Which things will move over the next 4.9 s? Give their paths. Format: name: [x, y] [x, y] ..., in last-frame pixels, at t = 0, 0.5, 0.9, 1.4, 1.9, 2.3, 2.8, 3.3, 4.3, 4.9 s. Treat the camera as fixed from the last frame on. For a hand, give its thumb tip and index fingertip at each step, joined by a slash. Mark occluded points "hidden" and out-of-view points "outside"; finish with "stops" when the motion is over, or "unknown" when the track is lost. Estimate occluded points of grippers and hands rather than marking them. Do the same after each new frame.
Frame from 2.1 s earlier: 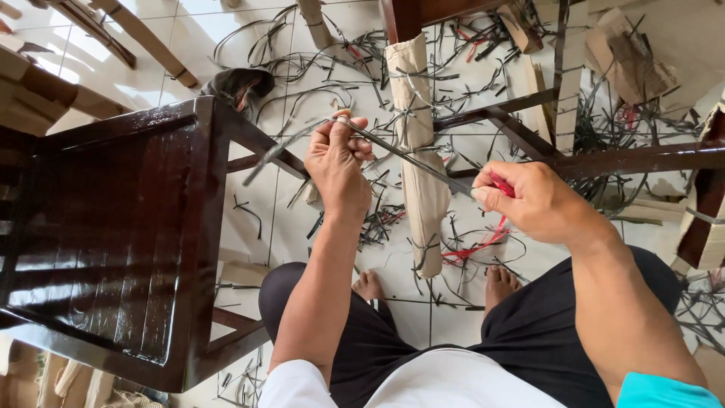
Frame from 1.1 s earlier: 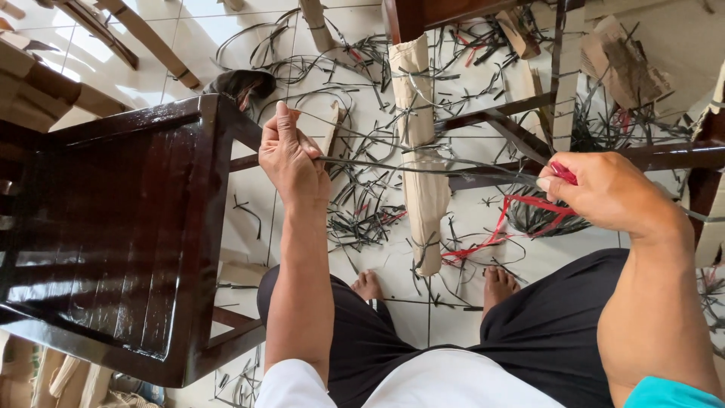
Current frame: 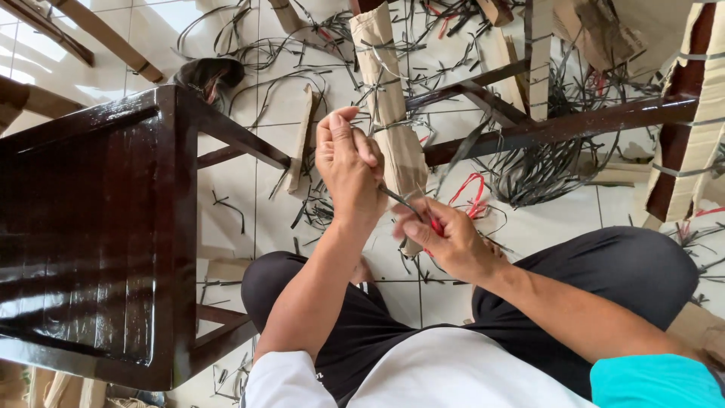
red-handled utility knife: [435, 224] [572, 203] [546, 180] [479, 153] [478, 138] [477, 127] [447, 137] [441, 139] [416, 212] [409, 166]
black plastic tying strip: [394, 196] [549, 147] [502, 149] [427, 144] [425, 131] [425, 128] [397, 124] [394, 126] [390, 166] [385, 159]
left hand: [331, 118]/[353, 113] [489, 189]/[512, 184] [518, 297]/[490, 297] [366, 145]/[376, 154] [377, 145]/[381, 145] [373, 128]/[390, 134] [381, 137]/[388, 137] [378, 129]/[380, 135] [385, 156]/[382, 158] [382, 158]/[390, 165]
right hand: [401, 224]/[391, 223] [553, 187]/[521, 198] [524, 170]/[511, 150] [486, 158]/[480, 144] [478, 145]/[478, 137] [474, 132]/[474, 133] [442, 144]/[444, 140] [433, 143]/[438, 147] [398, 208]/[401, 206] [387, 167]/[388, 168]

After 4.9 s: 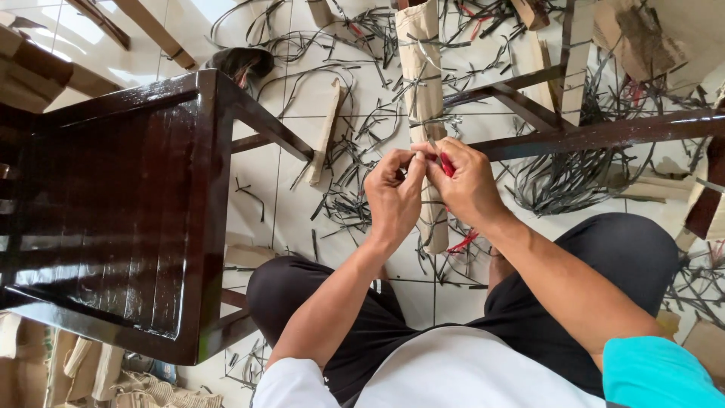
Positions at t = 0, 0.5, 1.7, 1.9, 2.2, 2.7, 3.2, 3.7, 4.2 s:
red-handled utility knife: [445, 163] [449, 157] [454, 168] [455, 166] [461, 165] [471, 157] [484, 140] [497, 133] [493, 135]
black plastic tying strip: [421, 155] [419, 152] [430, 155] [429, 156] [425, 152] [428, 155] [439, 147] [436, 142] [450, 148]
left hand: [419, 153]/[427, 161] [418, 157]/[412, 154] [424, 155]/[427, 161] [422, 153]/[421, 156] [418, 154]/[401, 147] [431, 166]/[415, 140] [424, 159]/[422, 159] [405, 154]/[408, 154] [442, 171]/[451, 164]
right hand: [423, 163]/[424, 164] [428, 147]/[437, 158] [443, 162]/[429, 145] [443, 163]/[435, 154] [445, 163]/[435, 155] [442, 150]/[443, 148] [469, 133]/[471, 138] [482, 127]/[484, 136] [469, 131]/[471, 140]

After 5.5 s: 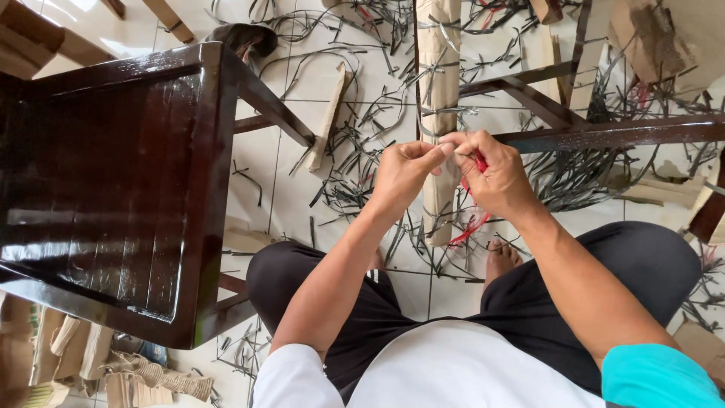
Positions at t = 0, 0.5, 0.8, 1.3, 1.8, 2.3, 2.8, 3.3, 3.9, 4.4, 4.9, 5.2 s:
red-handled utility knife: [478, 162] [480, 161] [477, 161] [476, 161] [470, 159] [475, 153] [471, 152] [470, 152] [471, 147] [477, 150] [488, 136] [489, 135]
black plastic tying strip: [447, 147] [442, 138] [434, 139] [436, 136] [435, 138] [438, 138] [435, 136] [433, 137] [440, 138] stops
left hand: [447, 152]/[444, 159] [435, 149]/[437, 145] [427, 146]/[428, 139] [424, 144]/[427, 140] [422, 139]/[427, 135] [435, 138]/[417, 121] [432, 138]/[406, 109] [432, 143]/[405, 111] [435, 139]/[412, 113] [436, 139]/[409, 113] [410, 142]/[394, 108] [404, 139]/[403, 114]
right hand: [453, 153]/[459, 159] [458, 155]/[451, 135] [453, 154]/[442, 141] [455, 153]/[444, 140] [449, 159]/[436, 147] [446, 146]/[448, 135] [445, 145]/[446, 139] [446, 145]/[446, 137] [454, 136]/[457, 144] [452, 140]/[451, 139] [472, 127]/[482, 138] [475, 131]/[488, 137]

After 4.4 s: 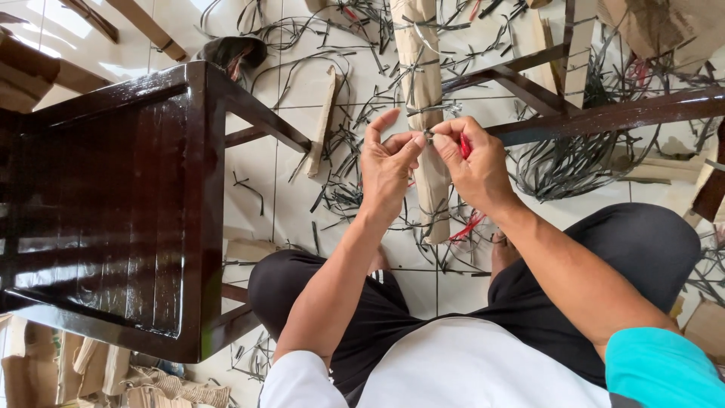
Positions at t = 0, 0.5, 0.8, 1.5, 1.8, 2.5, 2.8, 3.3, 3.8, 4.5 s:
red-handled utility knife: [464, 145] [476, 130] [477, 129] [462, 168] [444, 151] [454, 178] [457, 184] [507, 175] [499, 205] [516, 199]
black plastic tying strip: [428, 135] [429, 133] [429, 132] [421, 143] [423, 145] [418, 168] [416, 169] [430, 172] [461, 186] [474, 198]
left hand: [423, 138]/[395, 113] [398, 142]/[379, 109] [393, 139]/[389, 115] [412, 148]/[410, 152] [421, 149]/[423, 155] [413, 134]/[413, 134] [407, 135]/[408, 137] [391, 140]/[394, 144] [447, 170]/[443, 174] [457, 174]/[402, 149]
right hand: [438, 137]/[438, 136] [459, 122]/[470, 132] [463, 125]/[477, 130] [457, 175]/[472, 173] [434, 159]/[451, 156] [414, 181]/[430, 168] [427, 180]/[430, 176] [478, 181]/[488, 196] [467, 202]/[467, 181] [499, 188]/[495, 196]

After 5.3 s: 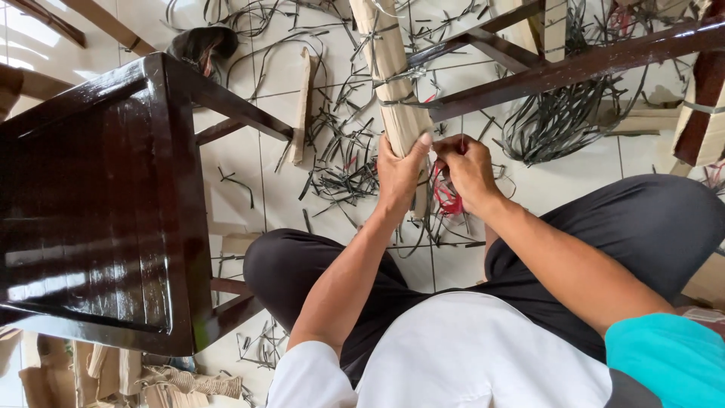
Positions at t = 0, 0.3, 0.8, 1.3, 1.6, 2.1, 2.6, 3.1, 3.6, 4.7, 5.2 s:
red-handled utility knife: [453, 181] [446, 189] [448, 184] [451, 183] [449, 183] [468, 188] [466, 175] [484, 158] [471, 170] [525, 141] [527, 144]
black plastic tying strip: [434, 170] [429, 164] [429, 159] [430, 160] [431, 158] [430, 162] [433, 159] [436, 152] [435, 155] [453, 134] [452, 147]
left hand: [435, 136]/[411, 135] [395, 129]/[414, 135] [406, 133]/[416, 137] [414, 143]/[421, 146] [417, 147]/[421, 146] [398, 137]/[402, 139] [369, 122]/[373, 130] [369, 120]/[371, 128] [369, 121]/[374, 129] [380, 126]/[379, 138] [373, 126]/[377, 134]
right hand: [437, 144]/[436, 148] [428, 149]/[430, 151] [426, 146]/[429, 147] [424, 147]/[428, 148] [424, 144]/[426, 148] [429, 156]/[429, 153] [439, 165]/[442, 167] [466, 143]/[459, 155] [447, 161]/[447, 175] [497, 127]/[495, 151] [486, 154]/[488, 146]

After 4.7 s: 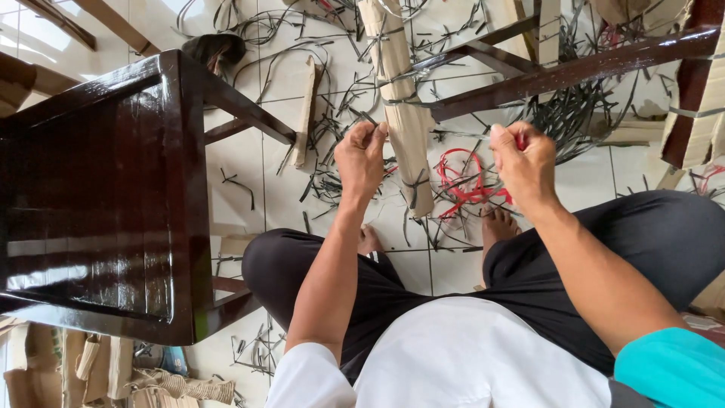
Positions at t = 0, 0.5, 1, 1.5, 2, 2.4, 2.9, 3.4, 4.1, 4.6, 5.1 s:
red-handled utility knife: [521, 141] [523, 143] [506, 149] [470, 182] [437, 244] [469, 176] [447, 164] [443, 188] [435, 197] [441, 220] [427, 153]
black plastic tying strip: [453, 134] [452, 147] [446, 145] [429, 167] [415, 206] [416, 218] [407, 189] [418, 178] [409, 184] [402, 212] [393, 149]
left hand: [383, 125]/[382, 137] [376, 126]/[380, 134] [380, 128]/[386, 136] [378, 145]/[391, 145] [379, 146]/[391, 146] [378, 143]/[389, 146] [379, 145]/[392, 147] [381, 145]/[392, 146] [380, 146]/[390, 146] [378, 139]/[388, 142] [398, 147]/[399, 156]
right hand: [495, 127]/[493, 151] [484, 152]/[487, 145] [475, 153]/[478, 160] [443, 202]/[442, 197] [416, 273]/[413, 270] [436, 175]/[430, 190] [415, 161]/[419, 164] [410, 188]/[416, 197] [407, 208]/[412, 208] [420, 237]/[443, 244] [400, 151]/[399, 136]

